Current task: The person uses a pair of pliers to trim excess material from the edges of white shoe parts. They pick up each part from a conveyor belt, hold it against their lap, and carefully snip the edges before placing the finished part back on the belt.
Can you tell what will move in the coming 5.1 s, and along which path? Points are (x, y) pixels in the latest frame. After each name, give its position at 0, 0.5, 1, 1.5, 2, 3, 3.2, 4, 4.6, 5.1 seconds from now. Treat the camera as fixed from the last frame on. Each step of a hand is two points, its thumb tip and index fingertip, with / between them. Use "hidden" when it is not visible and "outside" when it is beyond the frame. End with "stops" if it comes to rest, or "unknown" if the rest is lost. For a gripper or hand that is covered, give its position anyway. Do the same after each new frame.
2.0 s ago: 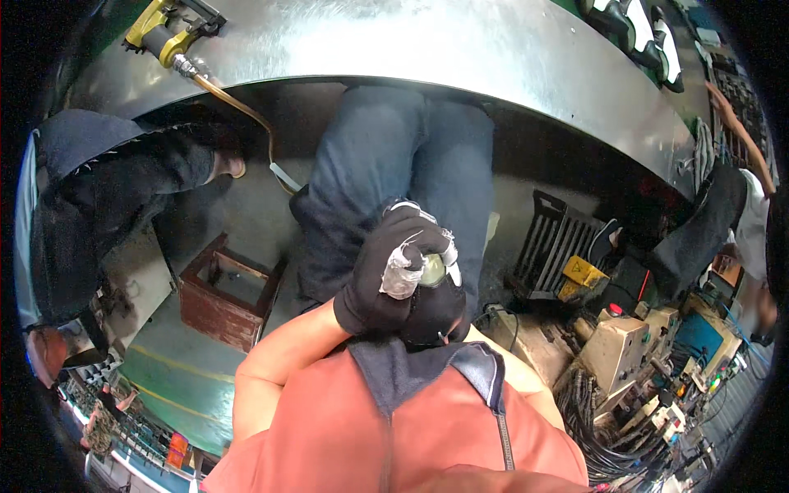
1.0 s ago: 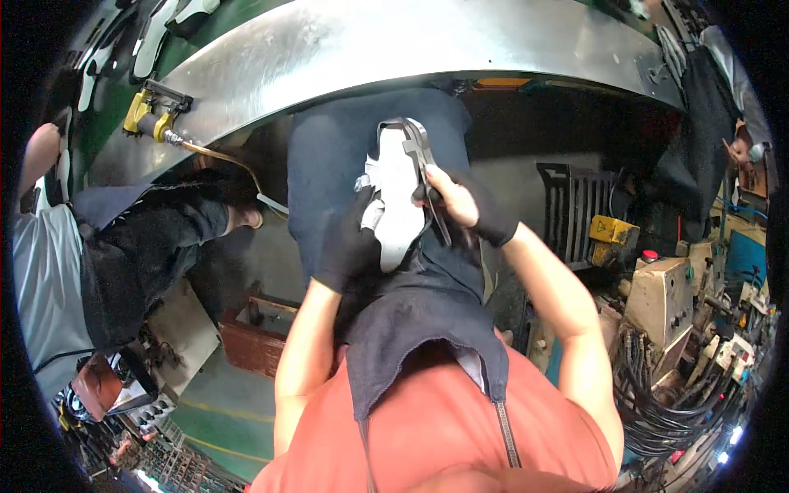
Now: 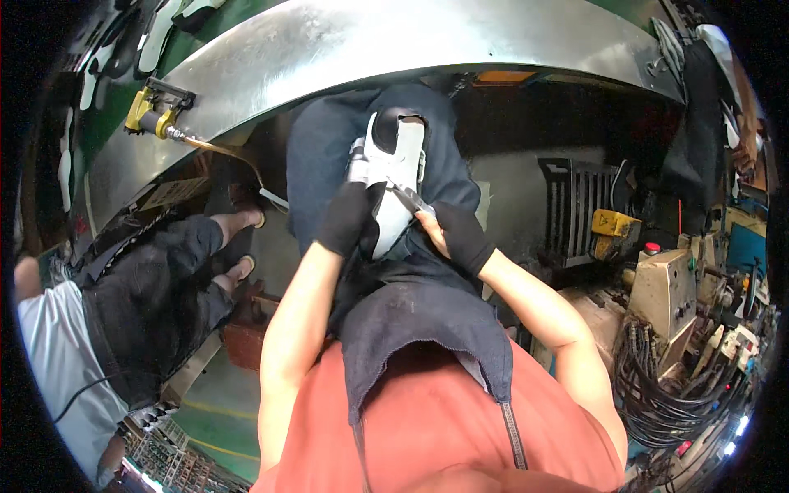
metal lasting pliers: (413, 202) (399, 162) (435, 221) (422, 224) (439, 235) (409, 265) (424, 226) (498, 221) (414, 225) (406, 200)
black and white shoe on a last: (394, 179) (388, 181) (401, 176) (397, 176) (410, 176) (411, 170) (411, 170) (382, 197) (420, 171) (386, 155)
left hand: (381, 169)/(367, 141) (389, 171)/(351, 143) (421, 238)/(370, 208) (413, 238)/(395, 213) (413, 217)/(408, 208) (422, 231)/(394, 194) (424, 230)/(397, 195) (378, 251)/(340, 206) (416, 226)/(382, 187) (386, 196)/(353, 170)
right hand: (420, 216)/(427, 219) (432, 187)/(446, 185) (445, 222)/(455, 237) (430, 234)/(442, 234) (450, 246)/(459, 243) (439, 278)/(454, 260) (437, 241)/(459, 234) (498, 235)/(493, 250) (433, 226)/(455, 221) (433, 209)/(454, 199)

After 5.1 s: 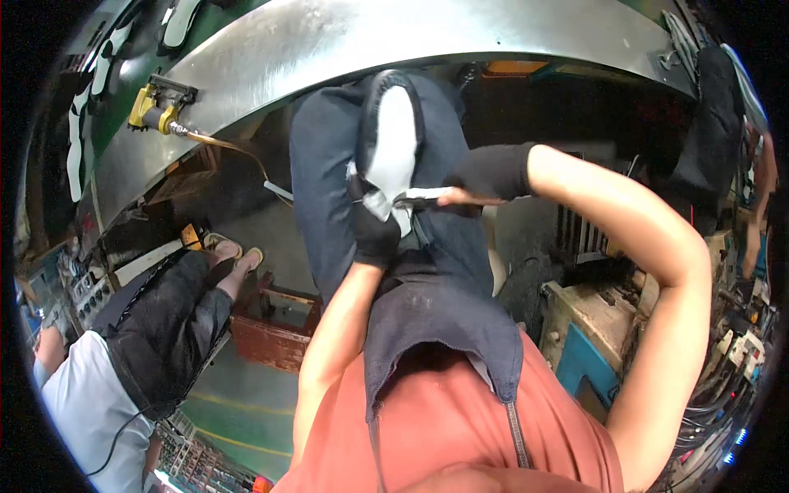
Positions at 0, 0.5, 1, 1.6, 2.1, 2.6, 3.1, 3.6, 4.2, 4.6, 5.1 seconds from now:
metal lasting pliers: (413, 197) (422, 175) (447, 179) (415, 205) (474, 216) (476, 211) (474, 203) (471, 198) (419, 225) (430, 193) (407, 187)
black and white shoe on a last: (392, 150) (396, 159) (401, 159) (415, 165) (359, 110) outside outside stops
black and white shoe on a last: hidden hidden hidden hidden outside outside outside outside (380, 174) (396, 169) (387, 172)
left hand: (393, 192)/(358, 166) (353, 153)/(392, 157) (394, 167)/(372, 142) (408, 186)/(393, 156) (359, 100)/(342, 71) outside outside (237, 28)/(232, 13) (345, 109)/(370, 113) (344, 108)/(390, 107) (331, 102)/(373, 106)
right hand: (441, 206)/(464, 195) (447, 190)/(461, 192) (464, 198)/(477, 190) (459, 221)/(466, 208) (480, 219)/(468, 244) (477, 219)/(470, 240) (476, 209)/(467, 235) (476, 205)/(458, 224) (430, 210)/(403, 219) (447, 169)/(415, 224) (432, 172)/(399, 210)

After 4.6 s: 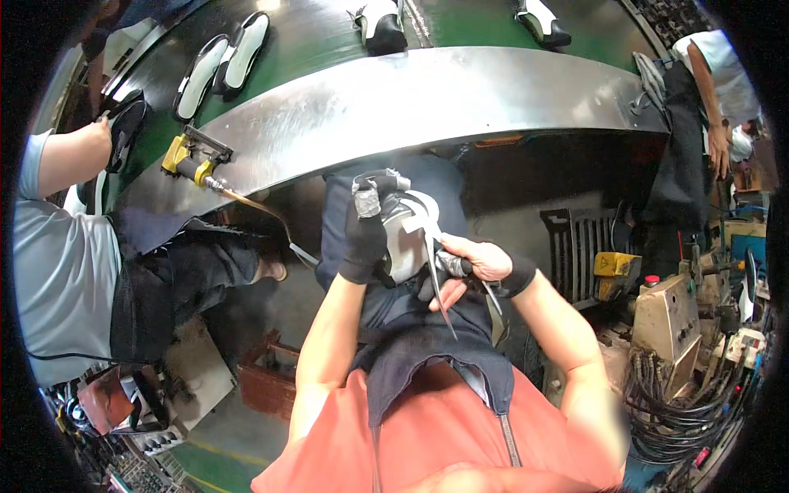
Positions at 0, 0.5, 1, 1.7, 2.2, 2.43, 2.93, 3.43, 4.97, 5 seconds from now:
metal lasting pliers: (434, 253) (416, 249) (421, 245) (413, 246) (402, 243) (411, 238) (431, 228) (435, 249) (455, 276) (454, 277)
black and white shoe on a last: (407, 234) (399, 236) (403, 235) (393, 239) (388, 227) (400, 303) (409, 244) (418, 245) (423, 232) (422, 231)
left hand: (372, 186)/(403, 184) (360, 180)/(390, 184) (364, 175)/(396, 182) (356, 180)/(389, 182) (377, 209)/(397, 203) (353, 259)/(376, 244) (408, 231)/(380, 208) (408, 275)/(398, 240) (426, 277)/(404, 263) (426, 277)/(403, 263)
right hand: (446, 233)/(421, 278) (435, 236)/(409, 267) (429, 236)/(412, 245) (415, 253)/(405, 260) (402, 267)/(396, 258) (425, 347)/(415, 326) (430, 229)/(437, 262) (447, 255)/(451, 269) (469, 290)/(482, 291) (470, 291)/(484, 290)

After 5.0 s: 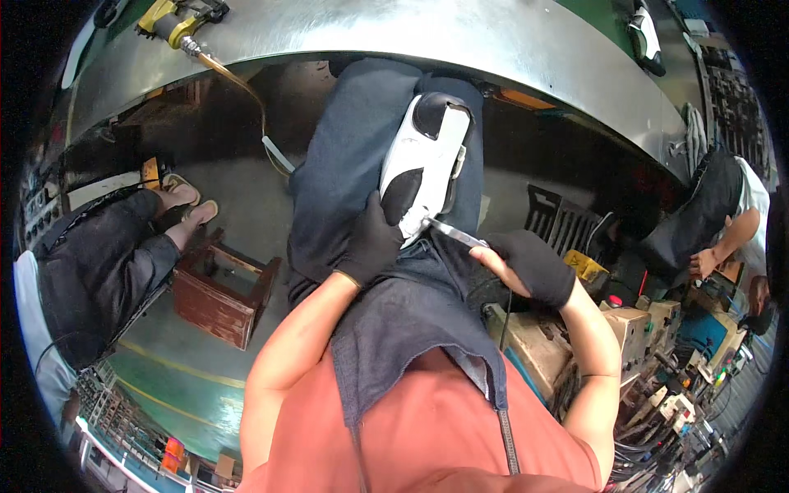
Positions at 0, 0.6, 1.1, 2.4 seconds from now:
metal lasting pliers: (454, 233) (503, 230) (421, 199) (454, 208)
black and white shoe on a last: (425, 164) (395, 172) (414, 148) (422, 154)
left hand: (417, 219)/(393, 194) (409, 168)/(379, 118) (390, 195)/(393, 169) (411, 163)/(400, 128)
right hand: (470, 257)/(480, 258) (507, 253)/(493, 262) (440, 211)/(462, 197) (471, 238)/(476, 228)

